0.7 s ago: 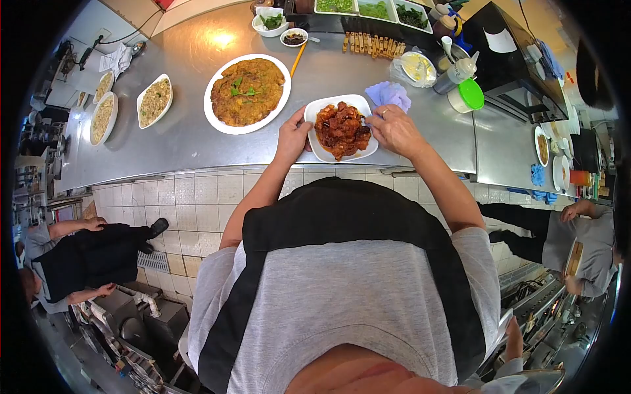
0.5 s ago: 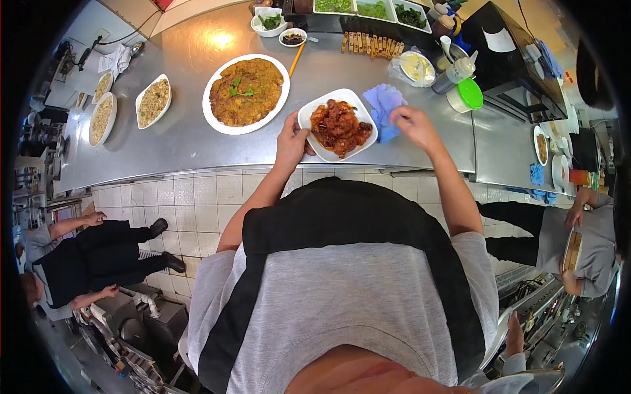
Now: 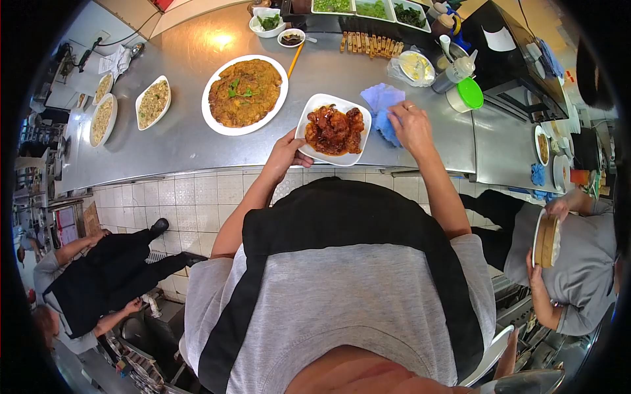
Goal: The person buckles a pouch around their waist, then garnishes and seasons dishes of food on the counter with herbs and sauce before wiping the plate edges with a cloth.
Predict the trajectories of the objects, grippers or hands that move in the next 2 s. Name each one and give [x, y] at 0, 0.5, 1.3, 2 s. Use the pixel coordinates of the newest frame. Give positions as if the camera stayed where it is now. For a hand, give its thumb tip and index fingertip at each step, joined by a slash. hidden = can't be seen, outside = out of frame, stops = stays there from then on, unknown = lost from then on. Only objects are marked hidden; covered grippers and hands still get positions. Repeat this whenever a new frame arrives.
white square plate of glazed meat: [333, 129] [333, 129] [329, 123] [327, 118]
blue cloth: [385, 110] [378, 112] [375, 120] [375, 119]
right hand: [389, 117]/[393, 112] [372, 104]/[375, 98] [383, 124]/[385, 117] [373, 140]/[369, 123]

